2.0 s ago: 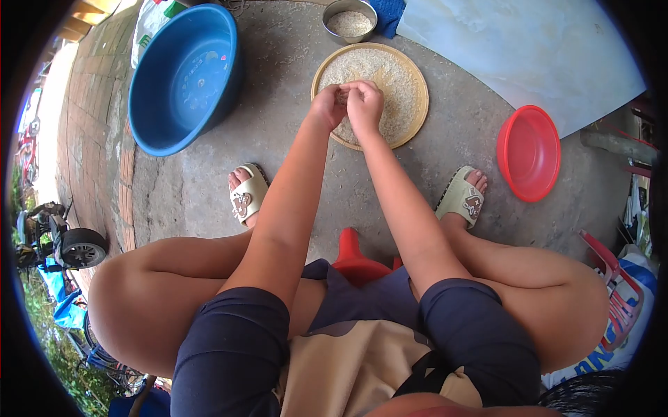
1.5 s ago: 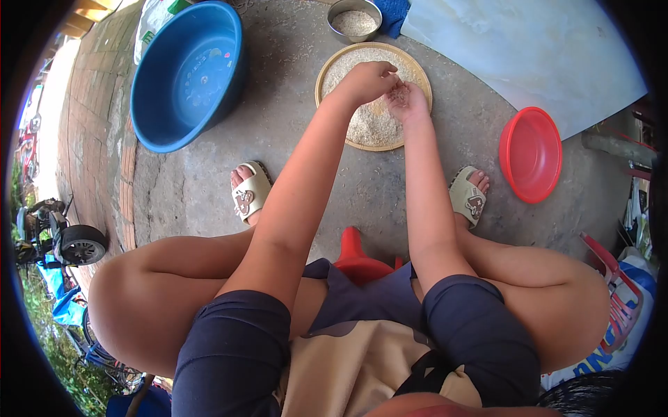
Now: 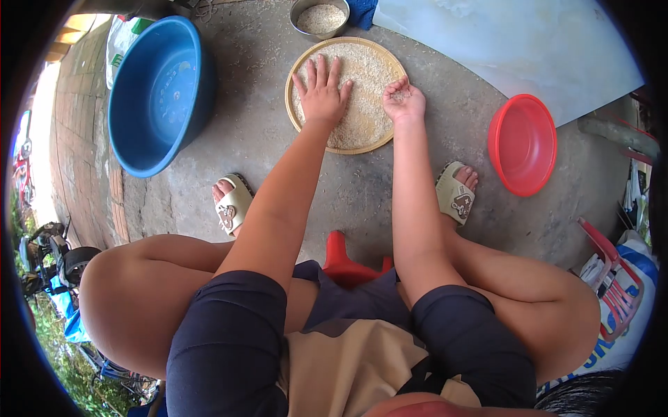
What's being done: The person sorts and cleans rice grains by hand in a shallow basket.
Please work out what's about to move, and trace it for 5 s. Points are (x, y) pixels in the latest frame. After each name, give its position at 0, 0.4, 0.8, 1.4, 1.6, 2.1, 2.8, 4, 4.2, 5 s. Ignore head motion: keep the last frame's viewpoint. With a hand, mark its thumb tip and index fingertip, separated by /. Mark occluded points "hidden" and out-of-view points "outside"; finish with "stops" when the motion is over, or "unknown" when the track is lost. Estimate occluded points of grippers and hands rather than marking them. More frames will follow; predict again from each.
left hand: (350, 82)/(337, 58) (312, 78)/(305, 62) (344, 114)/(324, 85) (362, 115)/(347, 84) (361, 109)/(347, 79) (363, 100)/(357, 80) (349, 97)/(341, 105) (307, 19)/(314, 62) (303, 22)/(312, 55) (339, 96)/(331, 72)
right hand: (406, 82)/(405, 77) (406, 86)/(400, 80) (401, 89)/(392, 83) (393, 93)/(387, 87) (394, 93)/(385, 86) (391, 92)/(383, 85) (393, 93)/(381, 88) (347, 81)/(328, 78) (350, 77)/(342, 76) (362, 72)/(366, 78)

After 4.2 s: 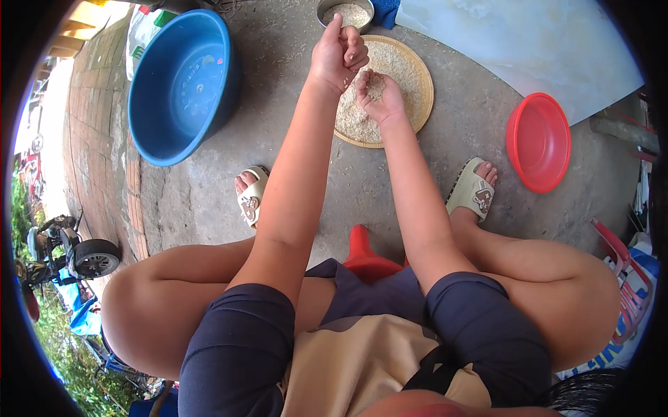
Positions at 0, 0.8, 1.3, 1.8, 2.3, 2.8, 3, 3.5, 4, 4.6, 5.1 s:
left hand: (337, 16)/(346, 47) (365, 91)/(357, 68) (365, 88)/(357, 67) (365, 90)/(357, 68) (353, 87)/(353, 77) (358, 74)/(373, 69) (423, 96)/(418, 86) (375, 79)/(362, 60) (387, 76)/(374, 54) (405, 117)/(416, 109) (381, 79)/(386, 71)
right hand: (376, 73)/(369, 71) (386, 69)/(392, 74) outside/(353, 1) (389, 68)/(388, 66) (370, 96)/(368, 93) (387, 72)/(386, 73) (401, 82)/(383, 79) (416, 87)/(405, 79) (441, 76)/(441, 85) (442, 78)/(441, 87) (418, 86)/(404, 85)

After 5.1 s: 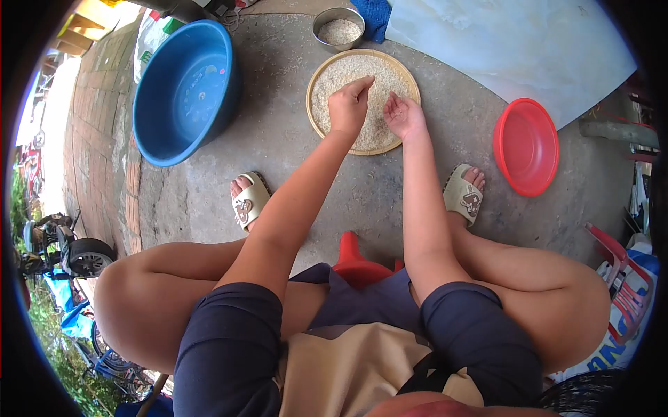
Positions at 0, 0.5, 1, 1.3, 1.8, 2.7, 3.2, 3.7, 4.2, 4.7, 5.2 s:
left hand: (368, 87)/(373, 79) (377, 92)/(368, 76) (387, 98)/(382, 79) (385, 106)/(384, 104) (397, 91)/(394, 89) (399, 109)/(405, 96) (363, 95)/(364, 92) (403, 92)/(401, 79) (378, 118)/(381, 110) (390, 85)/(389, 81) (364, 118)/(364, 111)
right hand: (405, 96)/(392, 95) (420, 92)/(419, 99) (421, 92)/(418, 100) (421, 93)/(411, 93) (421, 92)/(406, 91) (424, 94)/(422, 104) (424, 94)/(416, 98) (423, 93)/(408, 90) (422, 92)/(414, 98) (417, 91)/(399, 91) (409, 96)/(401, 99)

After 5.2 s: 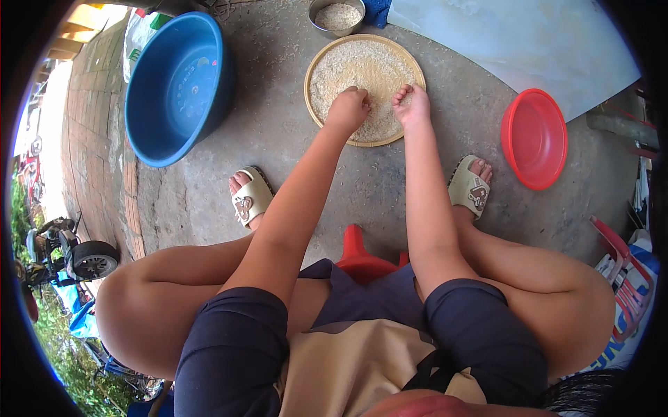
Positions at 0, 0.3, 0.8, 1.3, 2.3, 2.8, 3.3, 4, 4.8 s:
left hand: (367, 108)/(366, 100) (385, 93)/(385, 87) (369, 98)/(367, 91) (389, 70)/(394, 61) (357, 74)/(351, 54) (359, 82)/(353, 61) (358, 82)/(353, 61) (324, 67)/(333, 65) (322, 96)/(339, 93)
right hand: (414, 84)/(406, 87) (401, 79)/(390, 80) (415, 79)/(414, 85) (412, 79)/(409, 86) (395, 73)/(382, 72) outside/(362, 1) (385, 71)/(393, 57) (364, 95)/(360, 91) (339, 108)/(336, 106)

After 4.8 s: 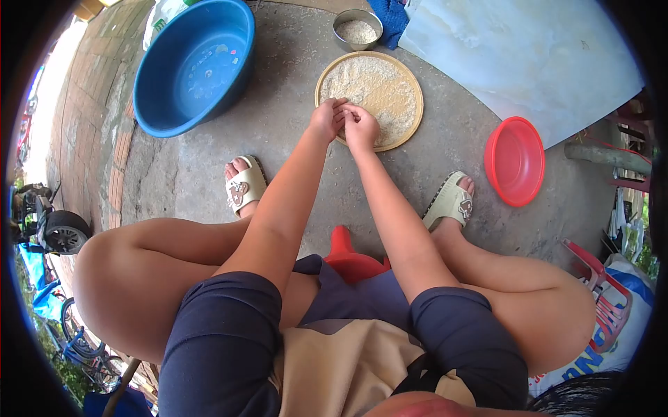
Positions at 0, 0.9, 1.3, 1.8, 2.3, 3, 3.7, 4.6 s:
round woven basket of rice: (369, 101) (369, 101) (369, 101) (369, 101) (369, 101) (369, 101) (369, 101) (384, 93)
left hand: (332, 100)/(347, 100) (335, 101)/(348, 103) (327, 102)/(340, 102) (330, 100)/(344, 101) (332, 101)/(347, 103) (338, 102)/(350, 106) (352, 18)/(350, 24) (331, 66)/(323, 79)
right hand: (347, 112)/(344, 110) (343, 107)/(343, 103) (391, 107)/(390, 94) (343, 111)/(338, 108) (373, 89)/(382, 73) (356, 105)/(354, 102) (423, 90)/(425, 89) (448, 100)/(449, 110)

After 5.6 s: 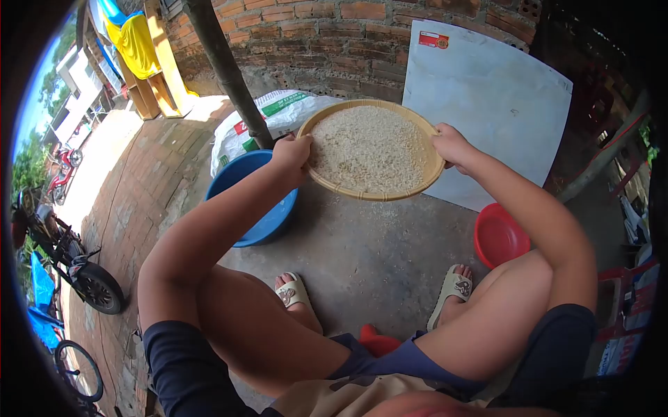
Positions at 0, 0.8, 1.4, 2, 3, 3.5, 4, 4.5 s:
round woven basket of rice: (372, 149) (374, 160) (372, 158) (385, 160) (381, 160) (374, 161) (372, 164) (378, 159)
left hand: (310, 134)/(310, 140) (329, 137)/(328, 143) (328, 139)/(327, 145) (338, 142)/(338, 146) (335, 138)/(335, 142) (329, 136)/(328, 143) (330, 143)/(329, 150) (335, 137)/(335, 144)
right hand: (431, 138)/(429, 139) (422, 157)/(425, 165) (422, 151)/(424, 161) (431, 154)/(432, 163) (428, 156)/(429, 165) (417, 160)/(418, 167) (422, 160)/(426, 168) (429, 155)/(431, 164)

